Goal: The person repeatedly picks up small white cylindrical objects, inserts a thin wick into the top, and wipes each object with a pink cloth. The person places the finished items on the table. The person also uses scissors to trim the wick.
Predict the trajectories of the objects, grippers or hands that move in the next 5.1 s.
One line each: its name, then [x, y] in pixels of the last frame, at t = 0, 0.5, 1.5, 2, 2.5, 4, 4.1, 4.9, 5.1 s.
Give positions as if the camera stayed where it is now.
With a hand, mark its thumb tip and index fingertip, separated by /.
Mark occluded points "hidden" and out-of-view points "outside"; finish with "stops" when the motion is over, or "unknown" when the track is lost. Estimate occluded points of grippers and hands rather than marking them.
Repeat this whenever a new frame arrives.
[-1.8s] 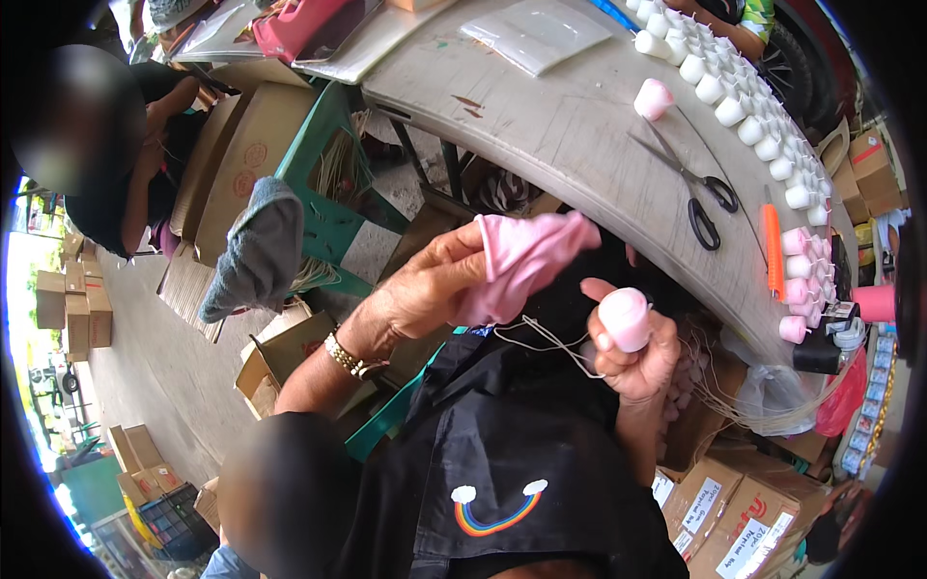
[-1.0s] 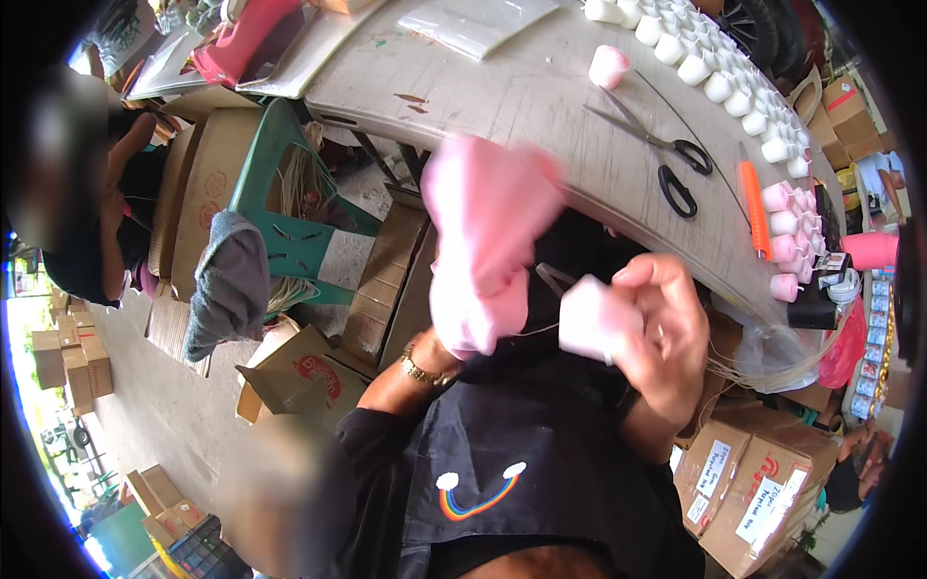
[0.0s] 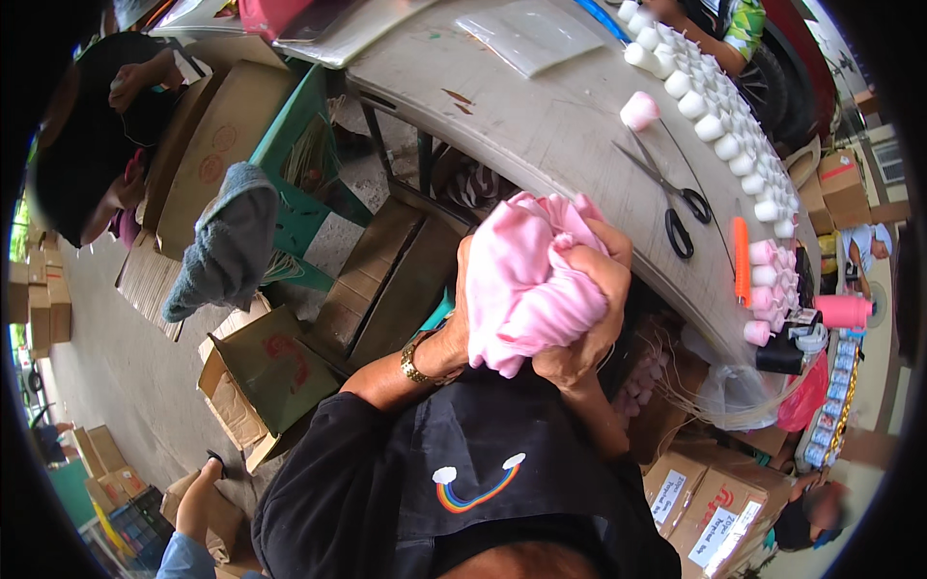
pink cloth: [529, 282] [515, 297] [617, 239] [591, 140] [566, 163] stops
small pink candle: [531, 253] [536, 255] [664, 276] [680, 309] [671, 305] [579, 270] [581, 270] [583, 272] [589, 269]
thin white wick string: hidden hidden hidden [622, 313] hidden [615, 282] [616, 282] [594, 303] [596, 302]
left hand: [557, 266]/[548, 235] [547, 239]/[545, 218] [650, 229]/[648, 186] outside [665, 347]/[700, 280] [615, 276]/[609, 281] [615, 271]/[611, 279] [561, 221]/[592, 235] [572, 252]/[597, 235]
right hand: [531, 329]/[572, 241] [594, 274]/[573, 240] [613, 283]/[668, 212] [724, 311]/[677, 270] [700, 313]/[665, 273] [632, 298]/[637, 280] [626, 299]/[634, 288] [604, 303]/[613, 297] [605, 301]/[616, 294]

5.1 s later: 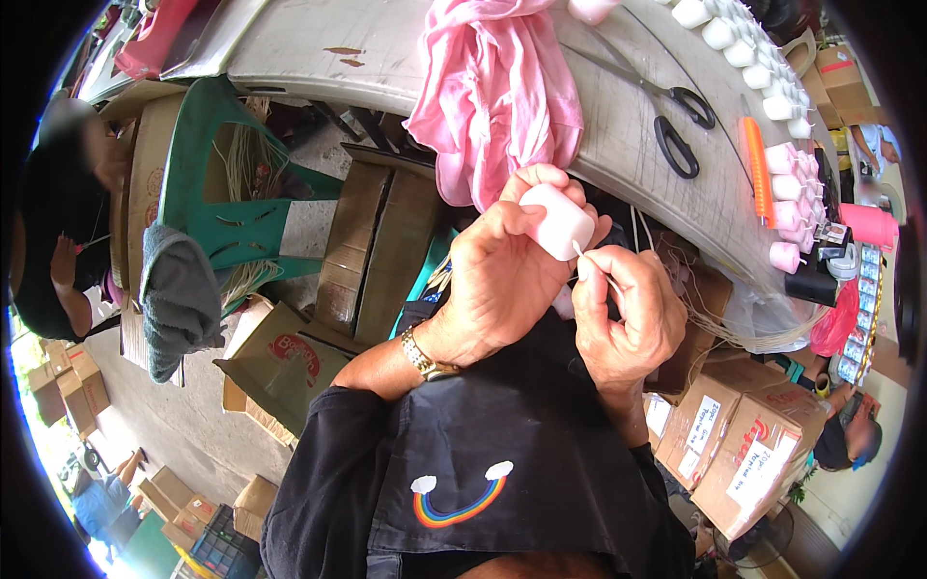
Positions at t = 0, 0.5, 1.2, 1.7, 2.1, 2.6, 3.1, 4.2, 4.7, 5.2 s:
small pink candle: [556, 221] [556, 212] [570, 230] [568, 237] [563, 244] [586, 244] [587, 247] [585, 237] [566, 234] [560, 289]
thin white wick string: [579, 253] [593, 247] [605, 279] [601, 281] [598, 282] hidden hidden [613, 296] [602, 258] [681, 294]
left hand: [527, 206]/[561, 171] [560, 236]/[544, 136] [590, 270]/[563, 128] [586, 274]/[554, 116] [574, 280]/[558, 125] [621, 294]/[583, 141] [619, 293]/[613, 186] [614, 270]/[603, 186] [603, 262]/[593, 175] [585, 312]/[611, 243]
right hand: [588, 255]/[599, 246] [600, 257]/[605, 232] [605, 267]/[616, 254] [567, 282]/[560, 284] [581, 282]/[588, 262] [595, 275]/[569, 284] [598, 277]/[607, 246] [598, 268]/[612, 266] [595, 265]/[605, 258] [694, 269]/[680, 274]

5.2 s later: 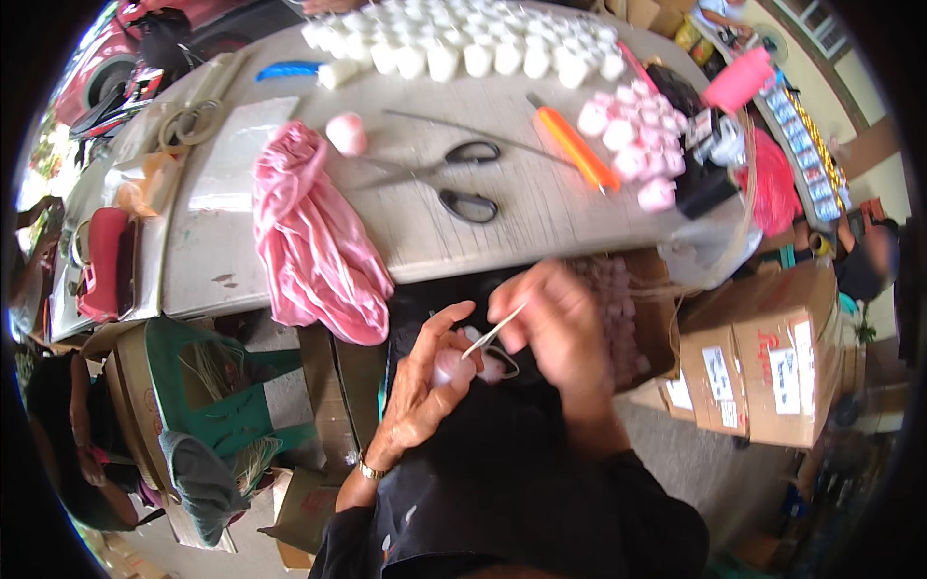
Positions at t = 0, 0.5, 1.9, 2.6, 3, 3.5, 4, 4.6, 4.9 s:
pink cloth: [316, 239] [316, 239] [316, 245] [255, 318] [250, 324] [309, 372] [294, 380] [313, 361] [325, 353]
small pink candle: [450, 368] [487, 397] [498, 370] stops
small pink candle: hidden hidden hidden [615, 295] [569, 294] [401, 344] [335, 399] [330, 380] [328, 371]
thin white wick string: [494, 331] [558, 387] [549, 380] stops
left hand: [468, 377]/[464, 312] [489, 411]/[503, 381] [261, 244]/[251, 247] [128, 201]/[144, 147] [326, 308]/[309, 281] [361, 394]/[338, 363] [283, 390]/[285, 363] [338, 353]/[308, 337] [281, 364]/[302, 323]
right hand: [534, 289]/[527, 301] [758, 357]/[755, 358] [593, 314]/[593, 321] [618, 293]/[613, 301] [567, 294]/[559, 295] [411, 360]/[387, 317] [379, 274]/[336, 214] [327, 374]/[321, 346] [344, 340]/[338, 319]

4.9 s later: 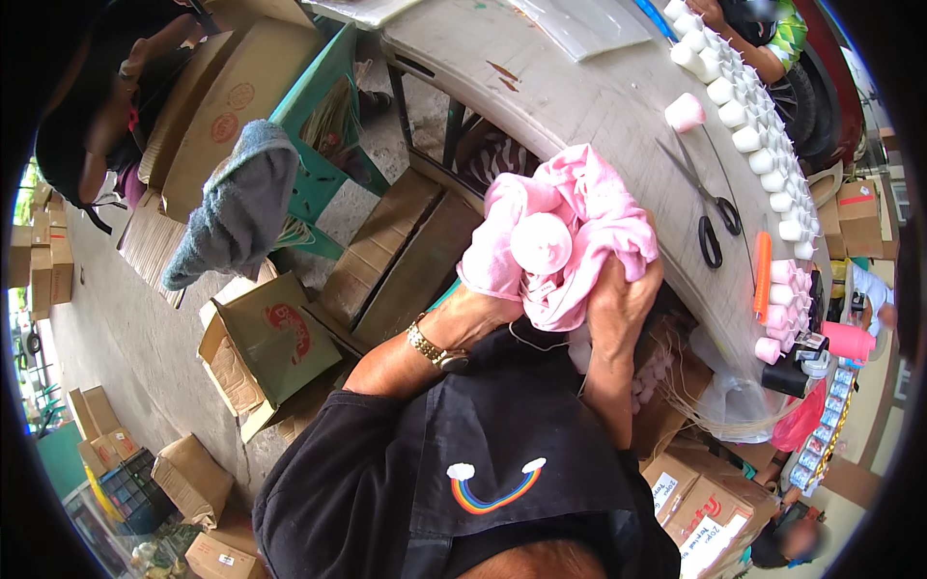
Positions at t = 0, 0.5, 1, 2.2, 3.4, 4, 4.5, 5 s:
pink cloth: [572, 232] [556, 231] [605, 245] [596, 93] [622, 112] stops
small pink candle: [540, 243] [574, 229] [613, 213] [715, 274] [680, 248] [637, 237] [593, 282] [596, 280]
thin white wick string: [536, 345] [536, 345] [630, 391] [635, 375] [620, 363] [621, 351] [629, 288] [621, 266]
left hand: [507, 193]/[549, 183] [554, 235]/[553, 209] [626, 114]/[642, 151] [588, 108]/[613, 86] [619, 251]/[638, 174] [626, 212]/[634, 212] [624, 244]/[634, 262] [620, 234]/[625, 251]
right hand: [594, 239]/[601, 219] [589, 237]/[590, 218] [673, 314]/[694, 237] [663, 266]/[749, 268] [637, 262]/[702, 223] [639, 299]/[678, 251] [659, 291]/[680, 264] [640, 266]/[654, 256]

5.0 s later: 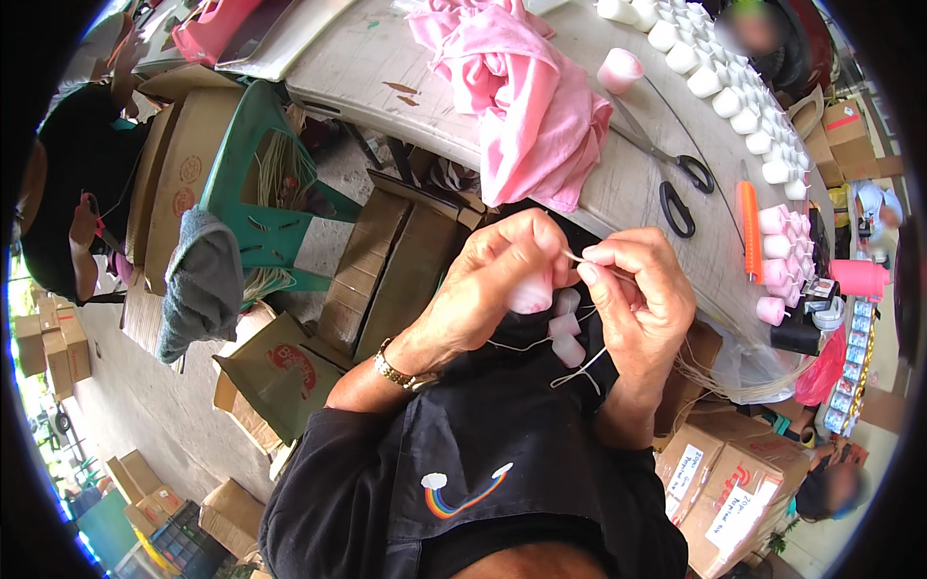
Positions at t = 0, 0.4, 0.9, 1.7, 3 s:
small pink candle: [530, 289] [531, 244] [513, 235] [523, 230] [497, 225]
thin white wick string: [575, 259] [559, 280] [581, 258] [571, 282] [534, 249]
left hand: [544, 236]/[562, 250] [499, 197]/[553, 187] [460, 205]/[532, 193] [476, 201]/[549, 210] [473, 220]/[488, 189]
right hand: [585, 260]/[596, 248] [574, 274]/[580, 272] [591, 268]/[601, 257] [547, 261]/[556, 251] [544, 260]/[543, 243]

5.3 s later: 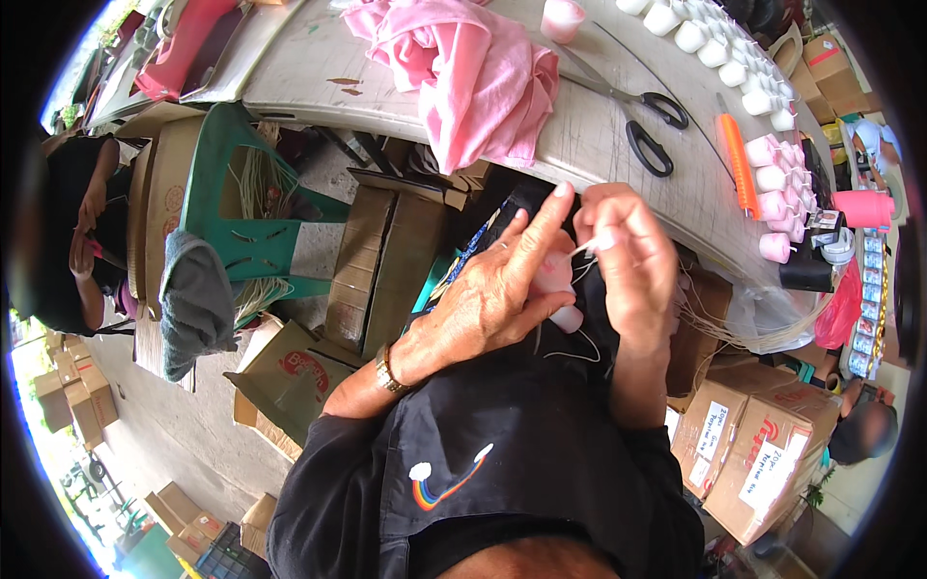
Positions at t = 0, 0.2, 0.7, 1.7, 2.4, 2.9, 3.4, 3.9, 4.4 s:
small pink candle: [552, 274] [556, 268] hidden hidden [567, 289] [611, 347] hidden hidden hidden
small pink candle: [562, 19] [562, 19] [562, 19] [562, 19] [562, 19] [583, 26] [594, 225] [591, 220] [579, 215]
thin white wick string: [582, 252] [600, 253] [567, 227] [589, 281] [605, 288] [670, 362] [620, 265] [611, 258] [604, 249]
left hand: [565, 304]/[560, 186] [590, 302]/[593, 245] [570, 241]/[566, 233] [585, 279]/[578, 266] [609, 84]/[601, 41] [590, 49]/[587, 10] [558, 199]/[610, 190] [570, 217]/[592, 177] [567, 226]/[572, 167]
right hand: [593, 229]/[589, 230] [619, 230]/[614, 234] [577, 251]/[557, 257] [597, 254]/[581, 269] [633, 278]/[630, 274] [712, 415]/[725, 413] [625, 264]/[636, 254] [618, 254]/[626, 245] [612, 261]/[618, 238]

